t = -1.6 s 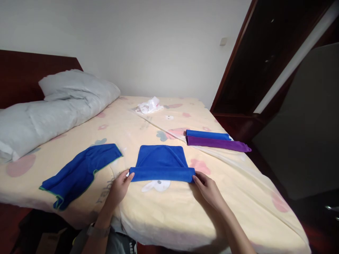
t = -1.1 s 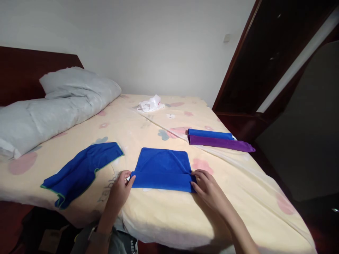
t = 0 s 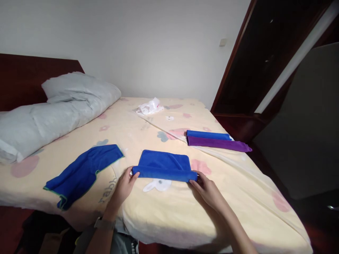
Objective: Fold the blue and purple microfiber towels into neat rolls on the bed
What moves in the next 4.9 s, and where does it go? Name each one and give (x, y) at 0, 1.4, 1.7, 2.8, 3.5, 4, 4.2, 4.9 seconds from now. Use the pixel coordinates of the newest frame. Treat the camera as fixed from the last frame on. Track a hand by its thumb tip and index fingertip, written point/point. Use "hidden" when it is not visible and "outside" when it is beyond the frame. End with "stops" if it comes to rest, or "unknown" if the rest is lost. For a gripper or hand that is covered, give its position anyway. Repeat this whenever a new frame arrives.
plain blue microfiber towel: (164, 167) (164, 166) (164, 165) (209, 131) (213, 135) stops
blue towel with green trim: (84, 172) (84, 172) (84, 172) (84, 172) (84, 172) (78, 176) (77, 173) (131, 202)
left hand: (137, 172)/(135, 168) (142, 160)/(136, 170) (144, 156)/(139, 162) (192, 127)/(191, 125) (186, 131)/(188, 131) (111, 167)/(110, 159) (95, 174)/(98, 171) (152, 184)/(156, 180)
right hand: (192, 181)/(190, 172) (191, 163)/(191, 168) (188, 162)/(191, 168) unknown

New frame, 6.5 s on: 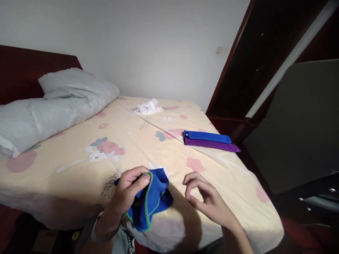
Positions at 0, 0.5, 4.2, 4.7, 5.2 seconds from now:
blue towel with green trim: (150, 198) (157, 197) outside (150, 191) (156, 152)
left hand: (149, 172)/(149, 182) (152, 181)/(146, 190) (128, 248)/(128, 247) unknown
right hand: (183, 201)/(182, 198) (190, 187)/(189, 189) unknown

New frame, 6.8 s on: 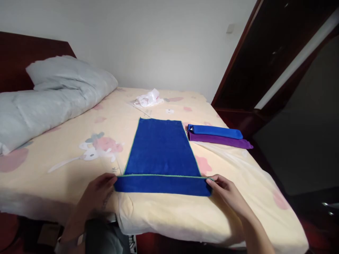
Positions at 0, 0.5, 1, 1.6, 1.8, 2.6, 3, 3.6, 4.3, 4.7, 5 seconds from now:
left hand: (118, 179)/(116, 180) (121, 180)/(119, 182) (123, 186)/(119, 190) (119, 181)/(115, 185) (117, 188)/(114, 187) (119, 175)/(119, 175) (127, 174)/(121, 182) (124, 176)/(118, 186) (122, 176)/(120, 180) (121, 180)/(117, 185) (119, 179)/(115, 185)
right hand: (208, 180)/(208, 185) (203, 183)/(205, 187) (203, 186)/(208, 192) (206, 186)/(211, 187) (206, 198)/(207, 192) (207, 178)/(204, 179) (201, 175)/(199, 175) (205, 176)/(206, 186) (205, 178)/(207, 188) (202, 177)/(203, 185) (201, 176)/(206, 186)

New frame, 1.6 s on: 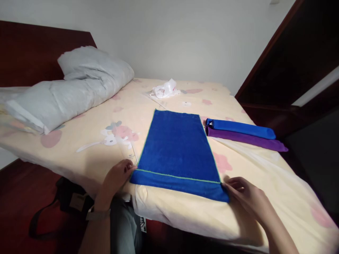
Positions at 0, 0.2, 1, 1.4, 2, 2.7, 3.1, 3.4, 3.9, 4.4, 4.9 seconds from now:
blue towel with green trim: (177, 152) (178, 151) (178, 144) (178, 145) (178, 145) (178, 146) (177, 147) (176, 147) (177, 147) stops
left hand: (135, 166)/(131, 169) (134, 172)/(131, 171) (135, 160)/(135, 161) (142, 161)/(137, 167) (140, 162)/(134, 170) (138, 161)/(136, 165) (137, 165)/(133, 170) (135, 164)/(132, 169) (137, 166)/(135, 163) (137, 166)/(137, 163) (137, 162)/(137, 161)
right hand: (224, 183)/(229, 185) (224, 195)/(224, 190) (227, 176)/(222, 176) (219, 171)/(216, 171) (225, 173)/(224, 184) (224, 175)/(225, 185) (220, 174)/(220, 182) (219, 173)/(224, 184) (225, 177)/(223, 174) (222, 172)/(218, 171) (219, 177)/(214, 171)

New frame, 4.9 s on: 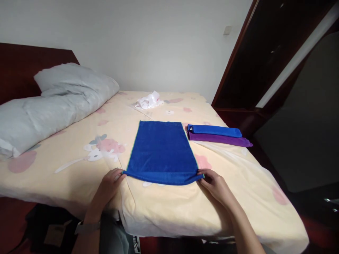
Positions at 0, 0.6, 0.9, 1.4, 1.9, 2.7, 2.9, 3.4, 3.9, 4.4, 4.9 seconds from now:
left hand: (124, 175)/(124, 174) (124, 166)/(124, 163) (120, 179)/(122, 175) (127, 174)/(126, 171) (125, 176)/(124, 172) (126, 184)/(128, 178) (122, 184)/(128, 176) (128, 168)/(124, 164) (124, 168)/(124, 165) (127, 180)/(130, 174) (126, 167)/(126, 166)
right hand: (200, 177)/(196, 173) (205, 166)/(202, 165) (205, 181)/(205, 185) (201, 172)/(198, 175) (200, 177)/(199, 167) (200, 188)/(196, 181) (201, 188)/(195, 179) (198, 166)/(197, 166) (200, 171)/(199, 166) (199, 187)/(192, 178) (199, 166)/(195, 166)

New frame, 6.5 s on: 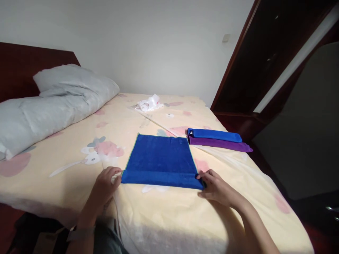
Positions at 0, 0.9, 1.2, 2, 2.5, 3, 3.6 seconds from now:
blue towel with green trim: (162, 162) (162, 155) (162, 154) (163, 161) (161, 161) (162, 159) (163, 158)
left hand: (121, 176)/(122, 173) (127, 164)/(126, 168) (130, 162)/(129, 159) (127, 167)/(125, 163) (124, 176)/(130, 168) (126, 171)/(129, 164) (130, 162)/(129, 164)
right hand: (201, 192)/(197, 179) (195, 172)/(194, 172) (195, 164)/(194, 167) (199, 172)/(198, 165) (200, 183)/(193, 173) (197, 175)/(193, 170) (198, 163)/(194, 165)

